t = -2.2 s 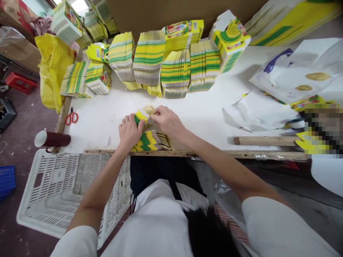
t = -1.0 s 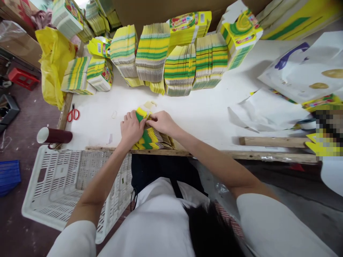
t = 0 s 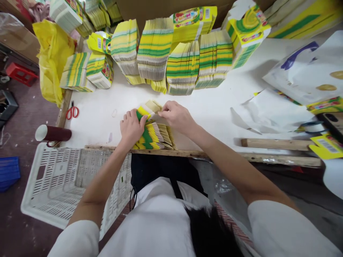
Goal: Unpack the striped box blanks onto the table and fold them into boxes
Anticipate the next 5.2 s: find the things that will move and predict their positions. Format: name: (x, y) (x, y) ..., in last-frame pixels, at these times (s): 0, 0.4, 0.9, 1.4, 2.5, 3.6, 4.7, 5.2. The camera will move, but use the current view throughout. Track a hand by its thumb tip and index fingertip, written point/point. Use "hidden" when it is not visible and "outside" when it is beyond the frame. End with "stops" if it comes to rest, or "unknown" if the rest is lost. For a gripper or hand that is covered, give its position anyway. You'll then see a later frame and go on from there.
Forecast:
right hand: (162, 114)/(159, 118) (160, 113)/(157, 114) (156, 112)/(157, 111) (151, 117)/(153, 120) (157, 112)/(156, 109) (162, 119)/(157, 120) (148, 113)/(152, 117) (161, 113)/(155, 114)

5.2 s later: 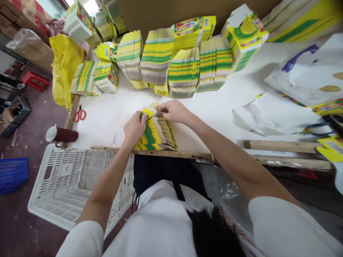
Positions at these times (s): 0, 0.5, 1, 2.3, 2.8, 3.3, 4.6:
right hand: (164, 115)/(158, 115) (165, 111)/(159, 110) (161, 110)/(159, 109) (167, 128)/(163, 131) (162, 112)/(161, 114) (155, 110)/(156, 112) (161, 111)/(159, 113)

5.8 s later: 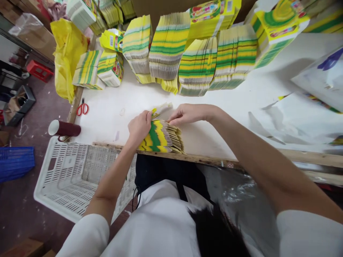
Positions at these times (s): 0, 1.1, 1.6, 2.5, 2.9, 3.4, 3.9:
stack of yellow-green striped box blanks: (156, 133) (157, 133) (157, 133) (153, 135) (154, 135) (143, 121) (138, 129)
left hand: (150, 112)/(150, 117) (152, 112)/(151, 117) (151, 113)/(152, 107) (128, 127)/(135, 117) (148, 148)/(135, 122) (131, 113)/(134, 118) (125, 120)/(131, 124)
right hand: (168, 123)/(171, 126) (164, 109)/(163, 110) (156, 108)/(154, 114) (167, 134)/(171, 115) (170, 144)/(173, 121) (152, 113)/(157, 113) (148, 121)/(155, 124)

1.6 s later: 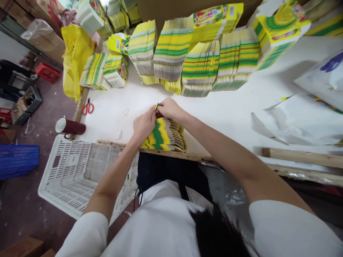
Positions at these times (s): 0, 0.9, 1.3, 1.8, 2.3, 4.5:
stack of yellow-green striped box blanks: (160, 132) (157, 133) (157, 133) (147, 120) (142, 128) (143, 131)
left hand: (154, 113)/(156, 107) (132, 125)/(139, 117) (151, 147)/(139, 121) (135, 112)/(137, 118) (129, 119)/(135, 124) (117, 207)/(122, 196)
right hand: (159, 108)/(157, 114) (170, 133)/(174, 115) (173, 143)/(176, 121) (156, 112)/(160, 113) (151, 121)/(158, 123) (128, 197)/(122, 187)

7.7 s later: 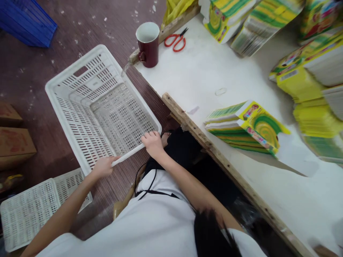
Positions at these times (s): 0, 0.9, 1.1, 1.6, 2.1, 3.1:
large white plastic basket: (106, 114) (107, 113) (106, 113) (107, 114) (111, 122) (116, 117)
left hand: (112, 165)/(121, 158) (111, 164)/(121, 157) (111, 164)/(121, 156) (112, 164)/(121, 156) (121, 174)/(131, 162) (131, 161)/(140, 152)
right hand: (144, 139)/(143, 141) (143, 139)/(142, 140) (143, 138)/(142, 140) (143, 139)/(143, 140) (156, 143)/(154, 144) (165, 146)/(163, 141)

